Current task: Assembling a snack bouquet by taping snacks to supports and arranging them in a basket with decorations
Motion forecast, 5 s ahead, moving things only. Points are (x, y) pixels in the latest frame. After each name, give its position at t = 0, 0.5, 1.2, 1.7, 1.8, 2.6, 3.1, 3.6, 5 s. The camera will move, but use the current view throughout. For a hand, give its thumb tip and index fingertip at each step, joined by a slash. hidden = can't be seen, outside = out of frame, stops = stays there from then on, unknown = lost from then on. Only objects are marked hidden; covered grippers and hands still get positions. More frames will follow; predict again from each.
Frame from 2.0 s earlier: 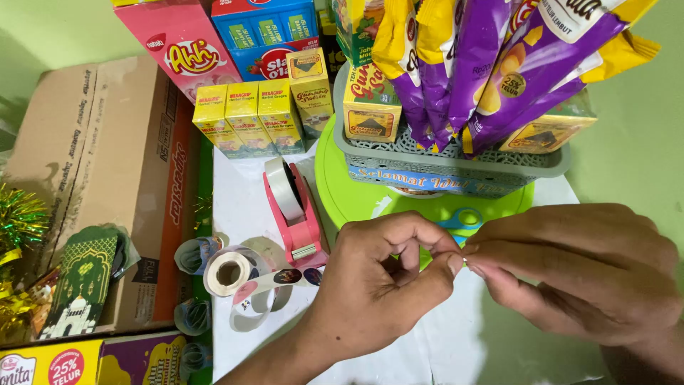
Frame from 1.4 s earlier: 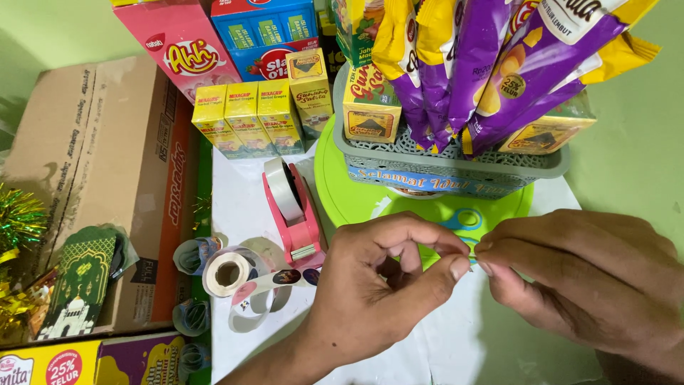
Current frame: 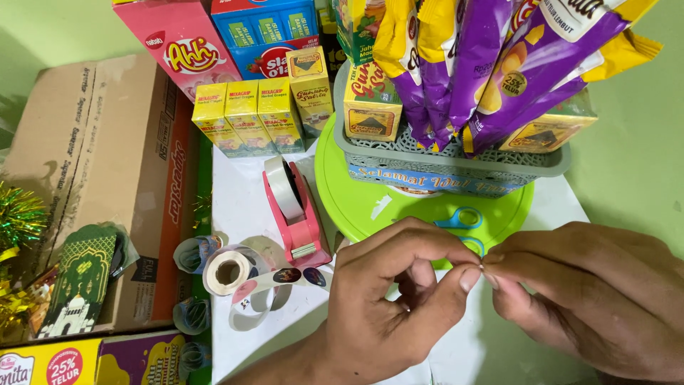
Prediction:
tiny white adhesive piece: (481, 266) (486, 274) (491, 281) (489, 283) (487, 284) (486, 290) (491, 302) stops
left hand: (474, 269)/(470, 264) (475, 279)/(478, 268) (485, 293)/(484, 274) (486, 294)/(482, 272) (485, 292)/(482, 277) (480, 295)/(478, 278) (481, 294)/(478, 290) (471, 292)/(484, 292) (477, 303)/(482, 296)
right hand: (495, 284)/(490, 255) (500, 289)/(497, 262) (503, 295)/(500, 268) (506, 301)/(498, 270) (506, 304)/(498, 276) (500, 318)/(495, 294) (496, 316)/(497, 289) (498, 315)/(500, 291) (505, 314)/(497, 286)

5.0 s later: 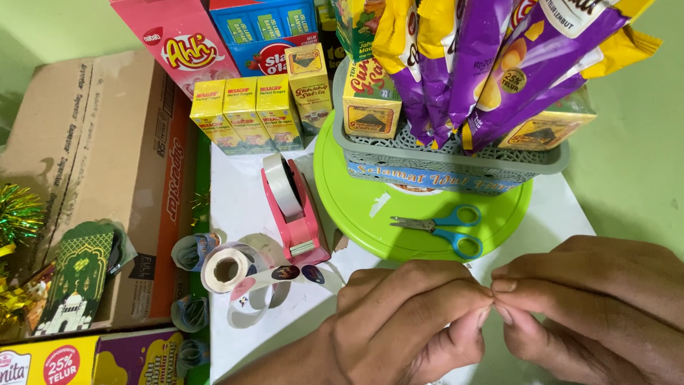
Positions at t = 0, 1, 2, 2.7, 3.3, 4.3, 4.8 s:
tiny white adhesive piece: (493, 302) (491, 285) (475, 263) (472, 269) (464, 245) (432, 281) (432, 271)
left hand: (476, 300)/(482, 293) (481, 307)/(484, 283) (469, 267)/(473, 257) (450, 263)/(475, 260) (443, 279)/(451, 227) (418, 298)/(424, 291) (403, 290)/(400, 297)
right hand: (504, 310)/(496, 282) (498, 304)/(498, 268) (491, 266)/(488, 247) (495, 262)/(479, 241) (461, 247)/(467, 231) (442, 281)/(431, 279) (455, 287)/(434, 274)

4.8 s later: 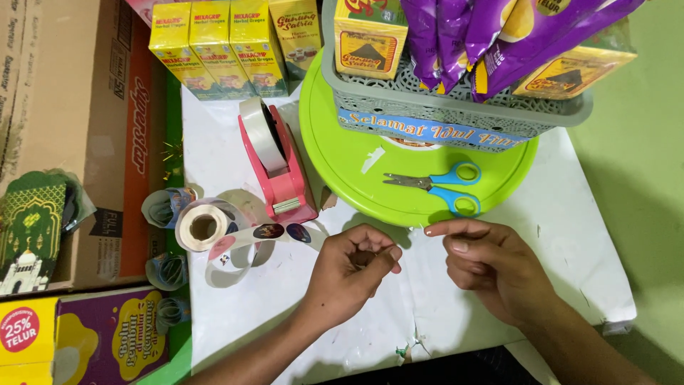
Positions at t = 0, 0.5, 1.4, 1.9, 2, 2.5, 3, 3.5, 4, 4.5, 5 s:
tiny white adhesive piece: (429, 231) (442, 237) (442, 232) (434, 227) (433, 227) (432, 228) (424, 238) (416, 242) (407, 237) (401, 233) (402, 229)
left hand: (398, 250)/(394, 257) (409, 257)/(412, 251) (420, 254)/(416, 257) (422, 251)/(420, 247) (423, 250)/(421, 247) (420, 249)/(417, 252) (412, 251)/(405, 246) (410, 249)/(409, 240) (401, 240)/(405, 237) (393, 239)/(402, 232) (395, 236)/(401, 225)
right hand: (453, 247)/(430, 233) (473, 264)/(441, 238) (479, 254)/(441, 233) (469, 252)/(435, 228) (469, 253)/(434, 228) (468, 252)/(433, 227) (461, 280)/(425, 236) (463, 296)/(420, 239) (468, 287)/(416, 244) (460, 285)/(406, 238) (462, 291)/(407, 232)

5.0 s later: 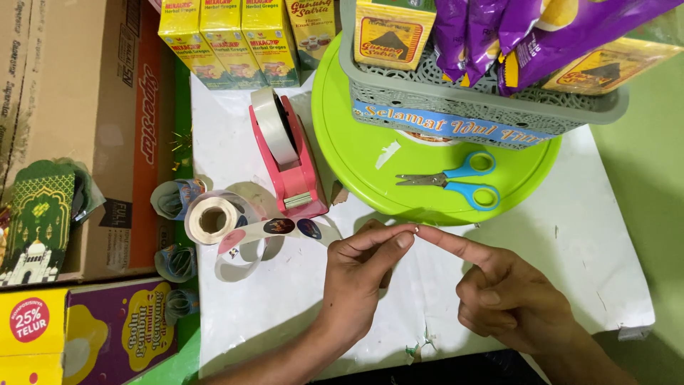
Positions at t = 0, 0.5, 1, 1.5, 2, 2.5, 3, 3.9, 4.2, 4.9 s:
tiny white adhesive piece: (416, 230) (412, 236) hidden hidden hidden (440, 249) (465, 238) (453, 235) (454, 236) (439, 244)
clear plastic strip: hidden hidden hidden hidden hidden hidden (431, 230) (419, 225) (418, 225) (429, 240)
left hand: (408, 237)/(415, 225) (409, 241)/(406, 232) (421, 247)/(423, 237) (424, 257)/(429, 248) (424, 258)/(439, 249) (421, 253)/(409, 258) (441, 252)/(441, 250) (428, 238)/(419, 246) (427, 239)/(419, 249) (434, 257)/(422, 271)
right hand: (479, 298)/(420, 232) (463, 321)/(419, 240) (489, 295)/(423, 249) (498, 287)/(425, 254) (500, 290)/(437, 260) (503, 280)/(438, 247) (521, 257)/(462, 236) (512, 253)/(451, 237) (511, 252)/(451, 237) (497, 263)/(435, 247)

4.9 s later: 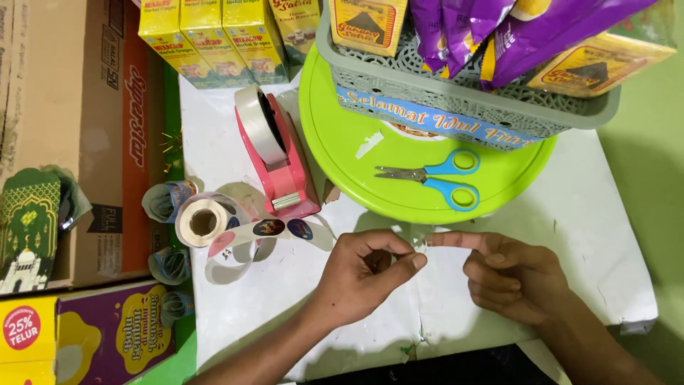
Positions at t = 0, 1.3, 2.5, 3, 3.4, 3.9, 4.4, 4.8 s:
tiny white adhesive piece: (431, 242) (430, 242) (411, 227) stops
clear plastic strip: (418, 240) (415, 225) (414, 229) stops
left hand: (422, 257)/(411, 271) (413, 226)/(407, 267) (412, 245)/(406, 258) stops
right hand: (488, 262)/(427, 245) (484, 262)/(429, 243) (482, 265)/(413, 229) (478, 269)/(415, 232) (470, 277)/(412, 232) (470, 279)/(412, 233) (469, 281)/(414, 231) (464, 285)/(414, 233)

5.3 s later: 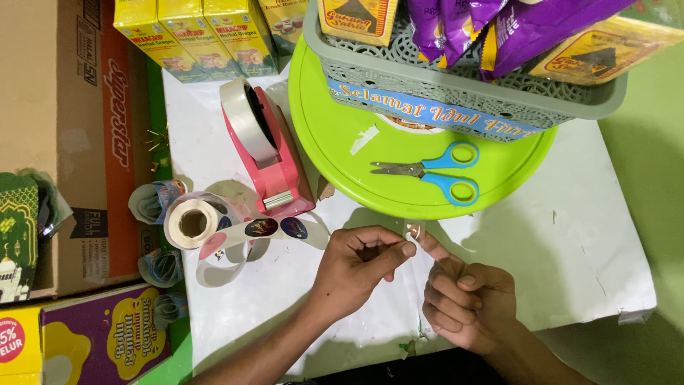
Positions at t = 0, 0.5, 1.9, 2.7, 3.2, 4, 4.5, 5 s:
clear plastic strip: (413, 230) (414, 230) (408, 231) (405, 233) (443, 249) hidden hidden hidden
left hand: (412, 247)/(410, 257) (414, 248)/(410, 257) (409, 246)/(406, 256) (407, 250)/(400, 263) (456, 305)/(430, 322) unknown
right hand: (464, 286)/(414, 232) (462, 287)/(414, 233) (471, 287)/(410, 231) (457, 274)/(440, 265) (443, 245)/(437, 225) unknown

